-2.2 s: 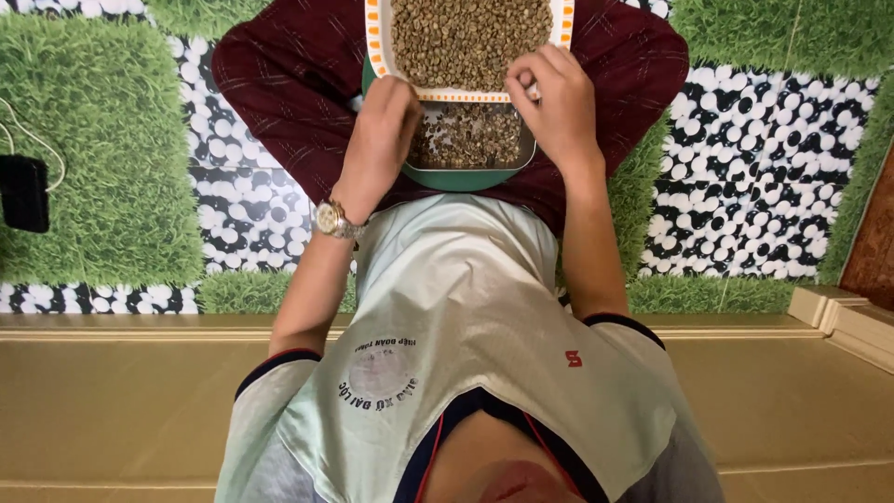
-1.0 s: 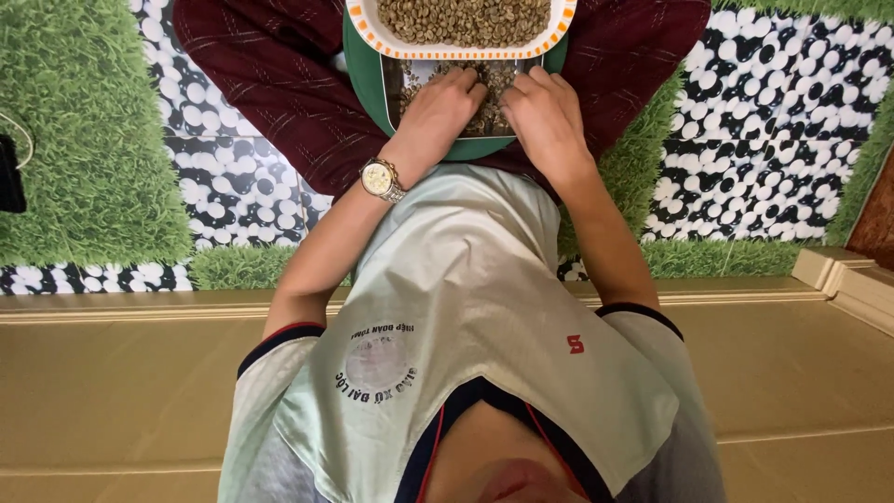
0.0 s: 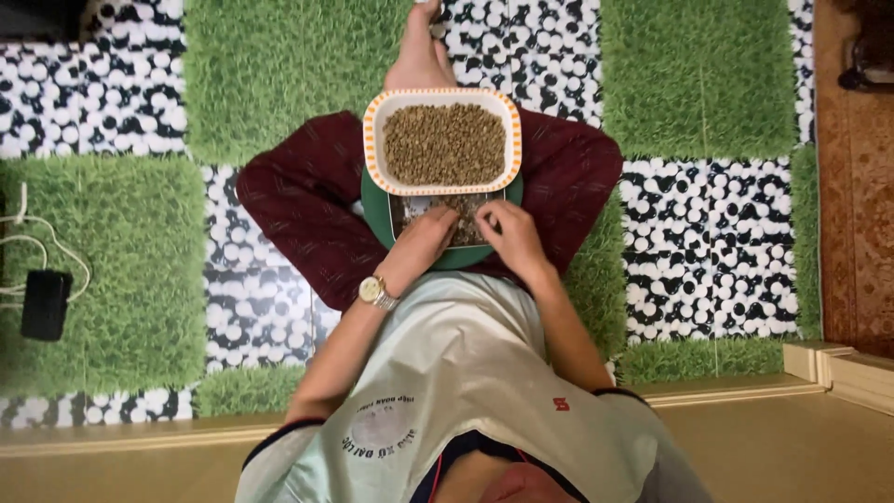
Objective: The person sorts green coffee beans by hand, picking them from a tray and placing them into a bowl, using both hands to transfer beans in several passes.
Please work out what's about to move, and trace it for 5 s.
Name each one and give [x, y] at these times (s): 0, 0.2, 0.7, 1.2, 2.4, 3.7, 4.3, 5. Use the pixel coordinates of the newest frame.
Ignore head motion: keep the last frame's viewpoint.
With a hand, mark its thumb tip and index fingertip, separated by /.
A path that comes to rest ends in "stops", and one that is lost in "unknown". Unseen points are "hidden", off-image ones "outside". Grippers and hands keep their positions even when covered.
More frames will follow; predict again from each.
left hand: [443, 229]/[453, 223] [445, 230]/[451, 230] [446, 216]/[442, 218] [432, 149]/[416, 148] [459, 225]/[460, 216] [451, 225]/[462, 210] [457, 219]/[453, 219] [466, 225]/[461, 217]
right hand: [479, 223]/[477, 217] [471, 227]/[466, 220] [474, 219]/[469, 215] [462, 169]/[460, 167] [464, 219]/[479, 219] [470, 225]/[473, 223] [470, 222]/[469, 218] [490, 202]/[493, 200]

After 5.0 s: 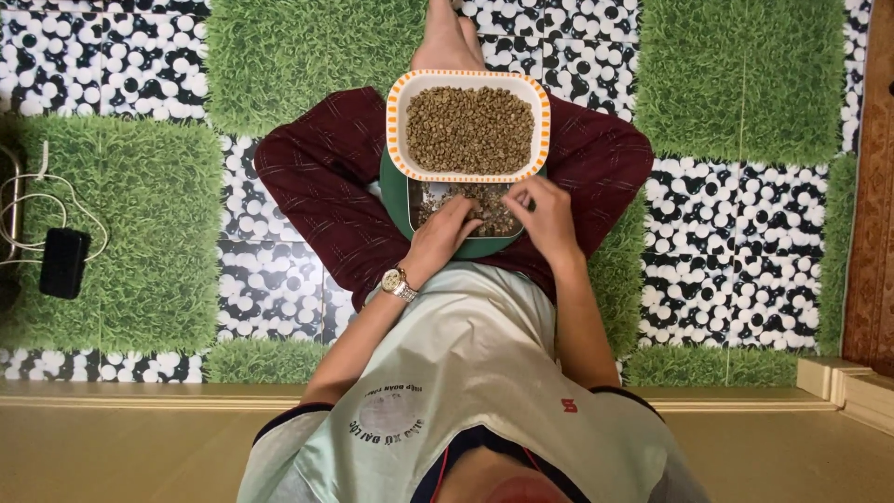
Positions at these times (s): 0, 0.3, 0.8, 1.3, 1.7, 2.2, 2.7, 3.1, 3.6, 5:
right hand: [505, 200]/[509, 198] [506, 166]/[511, 154] [503, 227]/[506, 217] [496, 225]/[494, 217] [486, 213]/[488, 206] [484, 210]/[487, 205] [483, 214]/[487, 212] [492, 215]/[494, 213] [497, 153]/[498, 145] [492, 152]/[493, 147]

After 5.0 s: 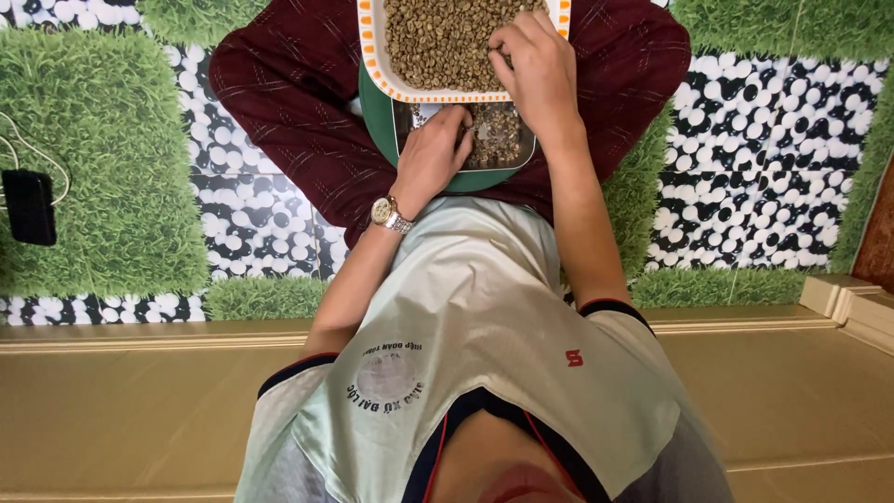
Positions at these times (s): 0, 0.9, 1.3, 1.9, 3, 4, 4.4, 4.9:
left hand: [467, 137]/[463, 124] [467, 136]/[463, 127] [466, 137]/[462, 127] [467, 137]/[463, 129] [464, 136]/[460, 128] [452, 153]/[435, 152] [459, 153]/[445, 152] [457, 154]/[458, 138]
right hand: [496, 52]/[497, 46] [493, 80]/[496, 81] [488, 66]/[488, 54] [494, 69]/[496, 62] [476, 73]/[478, 72] [487, 161]/[492, 159] [470, 160]/[471, 152] [468, 154]/[462, 138]

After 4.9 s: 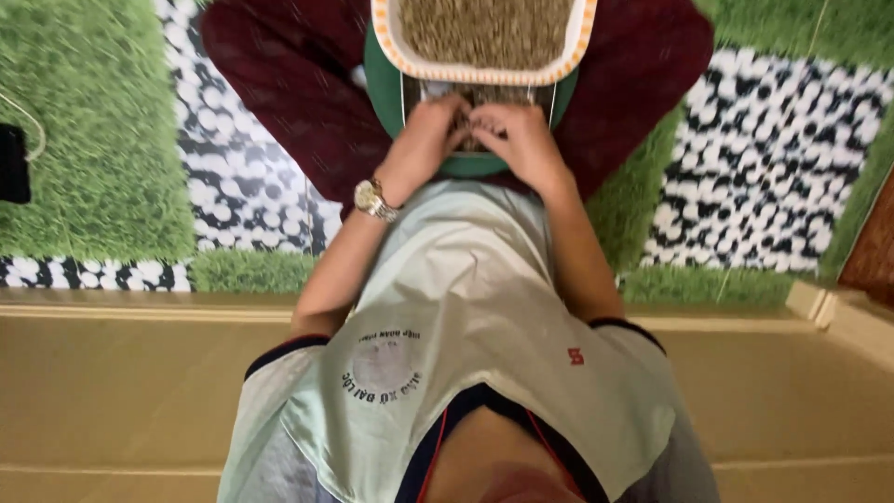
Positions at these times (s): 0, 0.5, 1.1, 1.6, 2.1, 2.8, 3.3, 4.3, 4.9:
left hand: [465, 137]/[467, 119] [471, 129]/[475, 105] [470, 131]/[470, 101] [471, 132]/[472, 105] [471, 130]/[473, 110] [467, 125]/[473, 111] [466, 116]/[473, 111] [472, 119]/[476, 116] [472, 123]/[481, 105]
right hand: [477, 137]/[472, 120] [481, 131]/[477, 108] [481, 128]/[477, 105] [480, 126]/[478, 106] [479, 127]/[478, 108] [483, 121]/[483, 107] [489, 108]/[484, 99] [489, 110]/[479, 111] [485, 115]/[482, 123]

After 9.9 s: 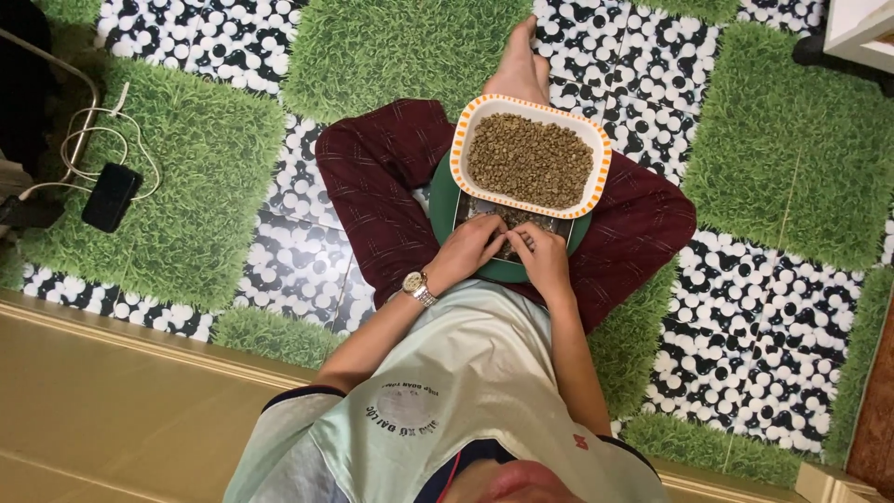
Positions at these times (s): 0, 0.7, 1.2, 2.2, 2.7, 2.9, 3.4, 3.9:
left hand: [501, 235]/[502, 236] [502, 238]/[500, 236] [502, 239]/[501, 233] [512, 229]/[514, 222] [506, 203]/[506, 198] [500, 160]/[502, 156] [495, 198]/[494, 193] [492, 226]/[493, 217]
right hand: [512, 235]/[511, 240] [511, 235]/[512, 236] [514, 234]/[514, 232] [523, 229]/[529, 228] [525, 215]/[525, 204] [541, 179]/[542, 170] [519, 233]/[520, 225] [517, 229]/[520, 218]

